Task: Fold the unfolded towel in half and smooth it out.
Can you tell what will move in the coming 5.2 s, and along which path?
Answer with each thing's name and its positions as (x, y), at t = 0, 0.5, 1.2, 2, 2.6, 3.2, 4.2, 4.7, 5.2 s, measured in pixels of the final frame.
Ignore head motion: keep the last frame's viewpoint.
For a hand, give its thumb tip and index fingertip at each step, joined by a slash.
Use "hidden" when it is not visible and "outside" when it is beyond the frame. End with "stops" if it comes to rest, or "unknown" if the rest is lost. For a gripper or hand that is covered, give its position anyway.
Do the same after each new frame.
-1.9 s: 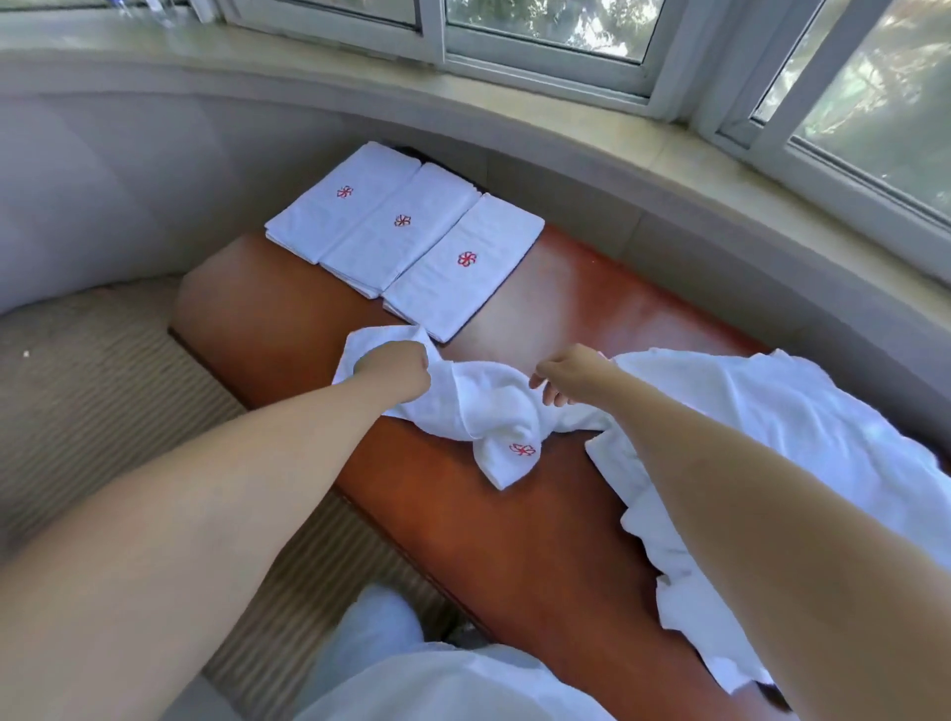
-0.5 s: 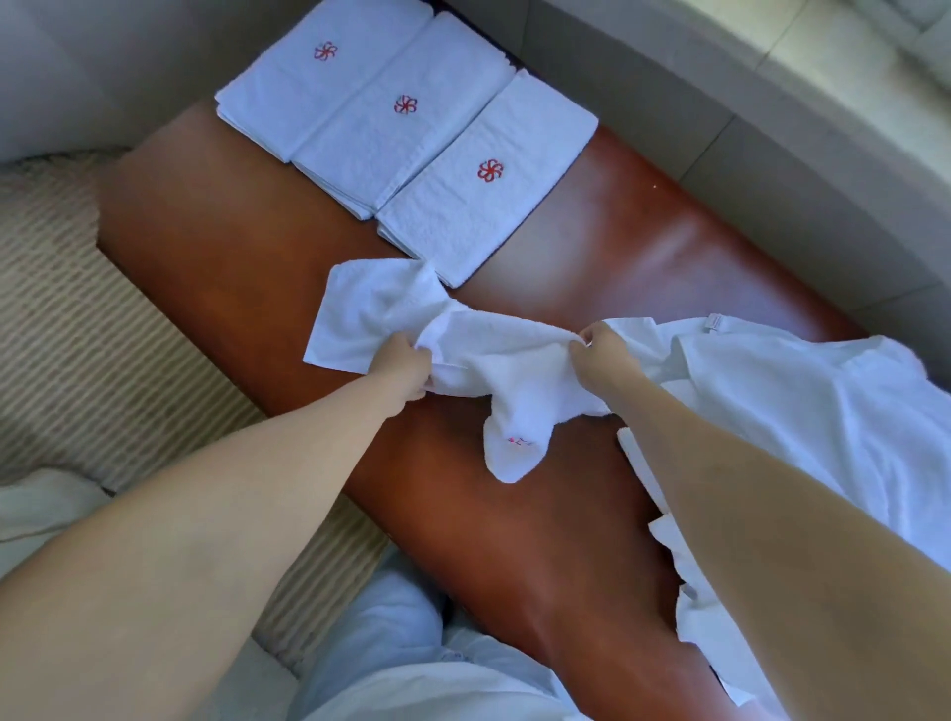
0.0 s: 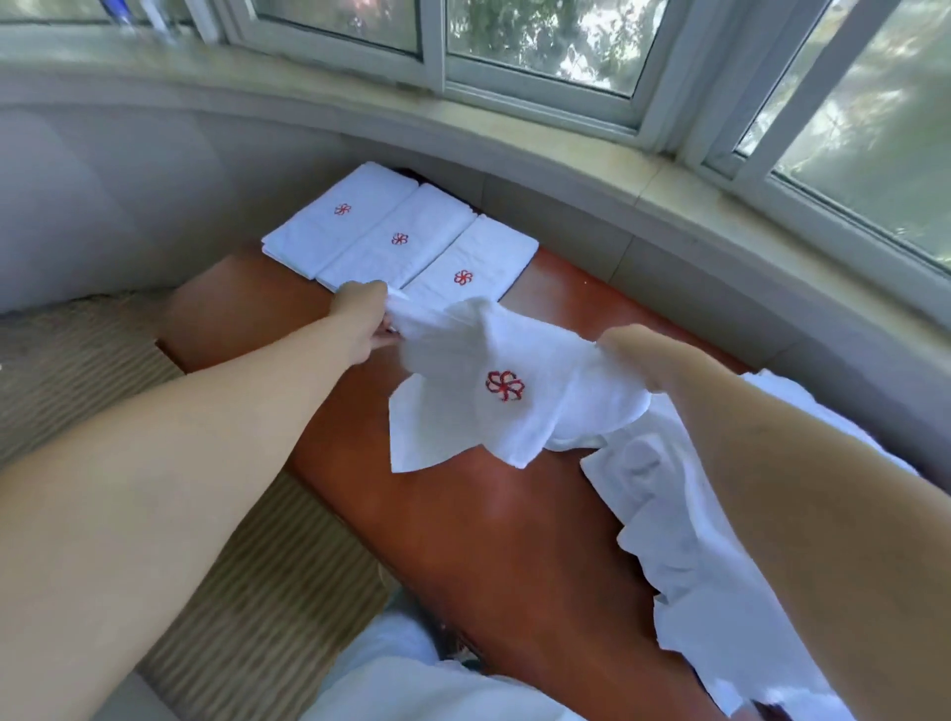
white towel with red flower: (502, 379) (500, 397) (484, 446) (452, 440) (459, 436) (471, 429) (443, 337) (413, 386) (420, 376)
left hand: (380, 306)/(389, 301) (365, 308)/(368, 300) (407, 416)/(406, 402) (381, 424)/(375, 426) (382, 412)/(377, 414) (364, 343)/(374, 349) (278, 192)/(273, 189) (272, 243)/(271, 235) (273, 283)/(291, 263)
right hand: (609, 351)/(602, 361) (617, 371)/(619, 381) (587, 450)/(579, 454) (517, 448)/(511, 467) (527, 455)/(546, 435) (555, 392)/(554, 377) (667, 292)/(659, 264) (667, 354)/(656, 321) (659, 394)/(631, 356)

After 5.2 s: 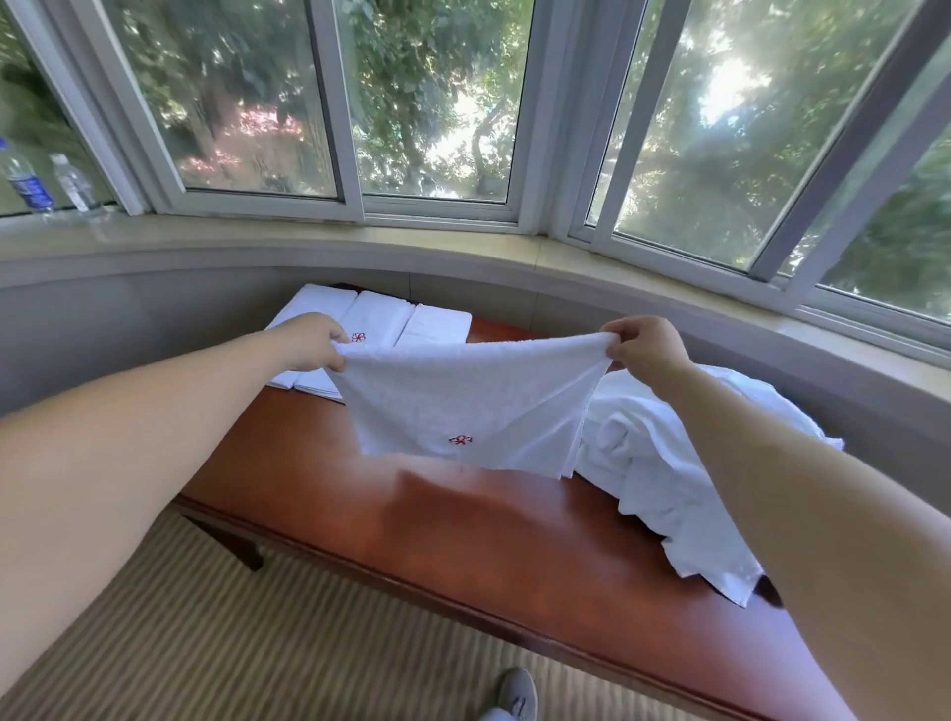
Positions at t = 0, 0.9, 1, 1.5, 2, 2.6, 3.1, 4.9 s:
white towel with red flower: (470, 398) (474, 413) (475, 431) (477, 447) (468, 465) (465, 469) (465, 470) (473, 426)
left hand: (340, 365)/(345, 349) (345, 373)/(340, 377) (340, 412)/(339, 409) (373, 362)/(368, 358) (388, 489)/(375, 477) (365, 539)/(350, 538) (359, 536)/(367, 538) (371, 438)/(365, 429)
right hand: (623, 358)/(599, 342) (628, 364)/(615, 364) (630, 391)/(621, 393) (588, 367)/(590, 353) (537, 480)/(537, 476) (560, 549)/(567, 544) (553, 549)/(564, 550) (578, 440)/(579, 437)

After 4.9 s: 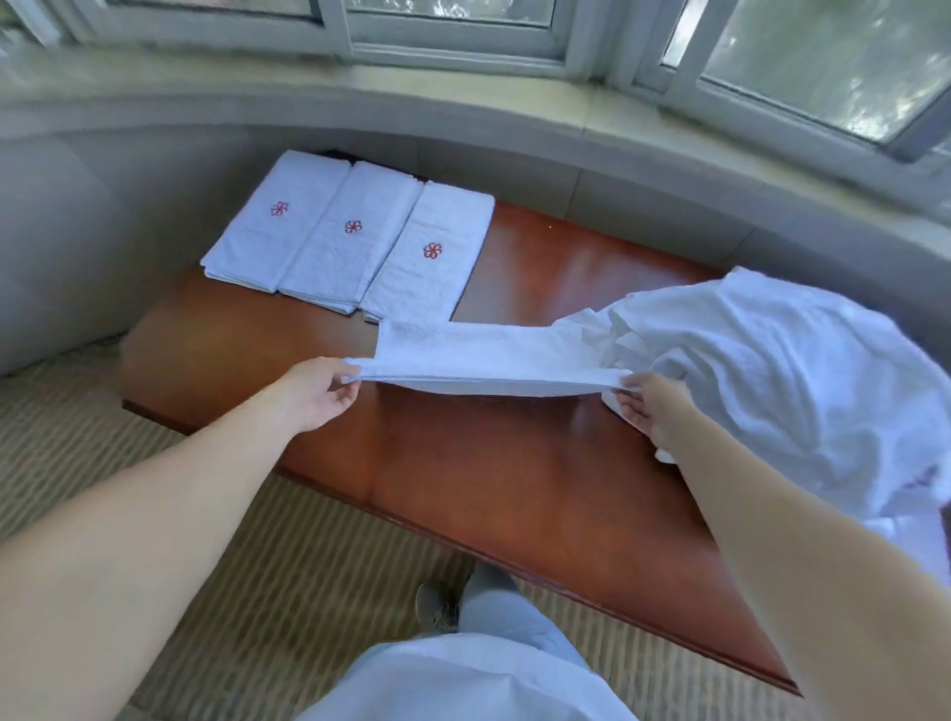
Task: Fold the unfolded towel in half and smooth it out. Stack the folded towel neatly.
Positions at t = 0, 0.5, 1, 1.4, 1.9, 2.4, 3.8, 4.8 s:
white towel with red flower: (490, 361) (479, 363) (480, 402) (479, 378) (478, 405) (477, 415) (477, 416) (524, 429)
right hand: (625, 384)/(625, 379) (657, 333)/(644, 336) (605, 309)/(603, 318) (591, 318)/(586, 317) (595, 420)/(594, 426) (591, 450)/(590, 451) (534, 418)/(544, 388) (586, 436)/(595, 423)

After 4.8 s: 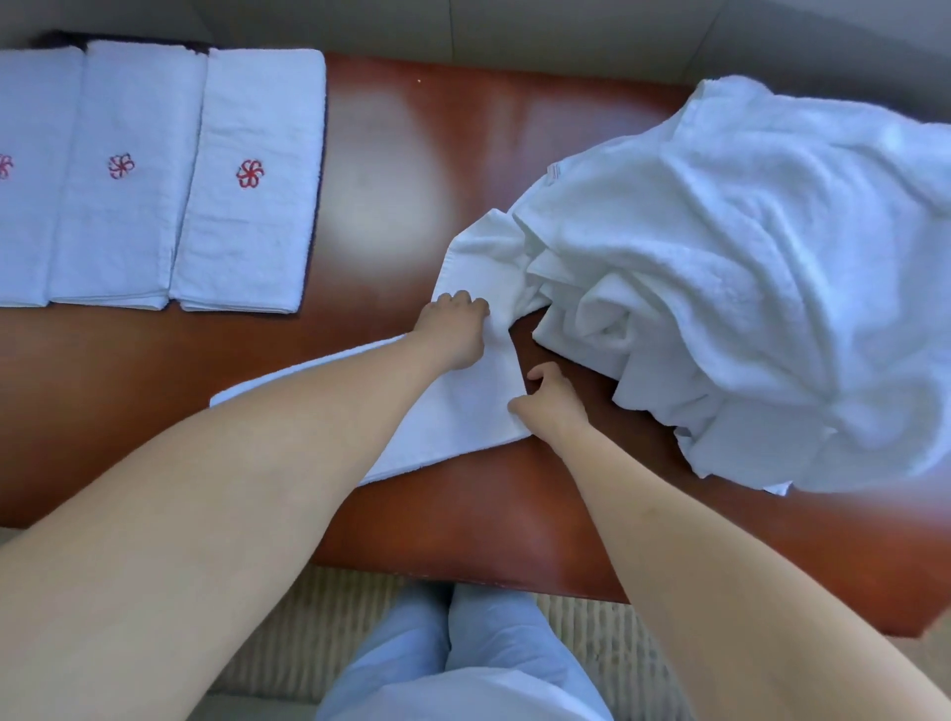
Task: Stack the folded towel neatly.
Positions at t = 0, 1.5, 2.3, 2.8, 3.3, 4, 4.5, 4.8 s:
white towel with red flower: (438, 413) (67, 384) (46, 202) (138, 162) (225, 173) (266, 194) (254, 178) (242, 173)
left hand: (466, 334)/(478, 311) outside outside outside (103, 27)/(126, 19) (227, 119)/(238, 76) (228, 228)/(242, 174) (230, 295)/(242, 239)
right hand: (519, 403)/(532, 376) outside outside outside (226, 24)/(234, 8) (277, 103)/(294, 66) (266, 208)/(267, 167) (265, 289)/(270, 236)

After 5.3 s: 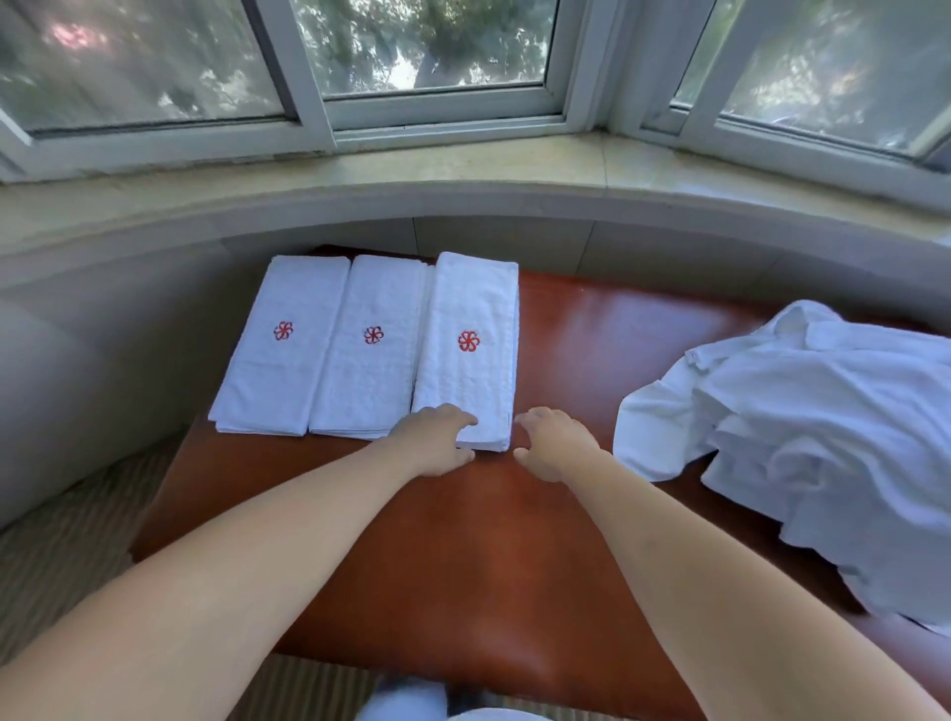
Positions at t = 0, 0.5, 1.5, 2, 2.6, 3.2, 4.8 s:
white towel with red flower: (847, 401) (847, 401) (847, 401) (886, 417) (871, 440) (871, 409) (664, 504)
left hand: (473, 451)/(476, 418) (474, 486)/(491, 438) (869, 533)/(868, 474) outside outside outside outside/(859, 630)
right hand: (520, 448)/(520, 416) (546, 492)/(549, 437) outside/(923, 515) outside outside outside outside

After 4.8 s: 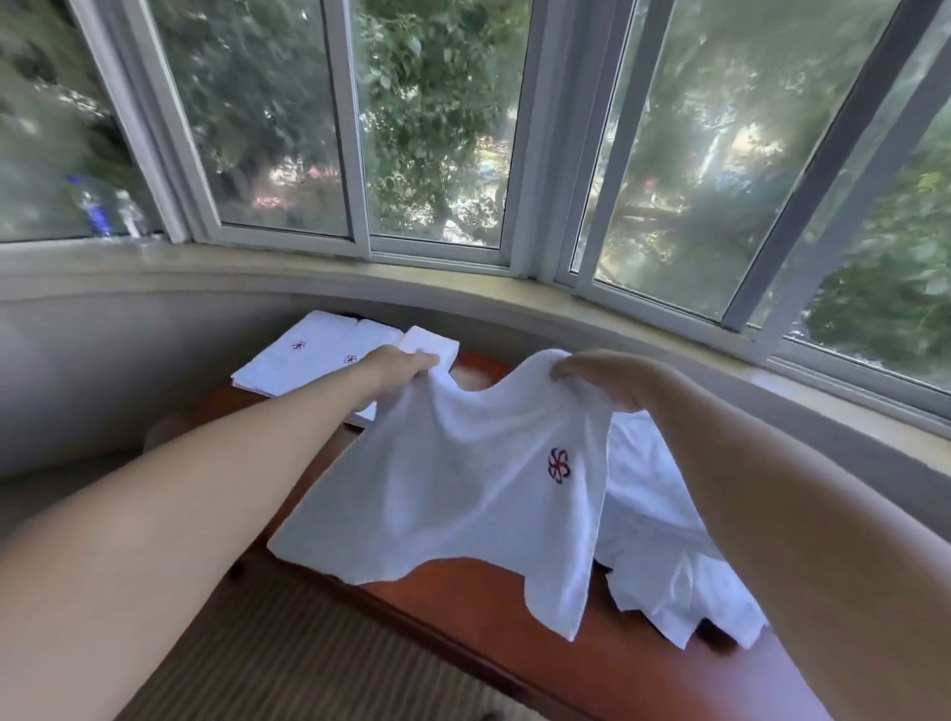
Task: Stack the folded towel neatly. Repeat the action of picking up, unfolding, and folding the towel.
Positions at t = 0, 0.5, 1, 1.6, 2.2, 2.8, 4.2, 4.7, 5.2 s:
white towel with red flower: (475, 476) (487, 422) (460, 466) (442, 471) (440, 443) (442, 405) (437, 484) (435, 475) (436, 487)
left hand: (438, 357)/(421, 380) (428, 395)/(425, 392) (415, 455)/(393, 456) (396, 463)/(399, 460) (361, 383)/(357, 392) (342, 354)/(333, 357) (341, 425)/(340, 416) (378, 479)/(365, 465) (348, 556)/(330, 550)
right hand: (549, 379)/(554, 385) (504, 328)/(510, 303) (510, 501)/(509, 507) (494, 513)/(494, 520) (533, 406)/(533, 413) (552, 379)/(558, 371) (565, 436)/(563, 433) (508, 497)/(508, 489) (515, 562)/(528, 558)

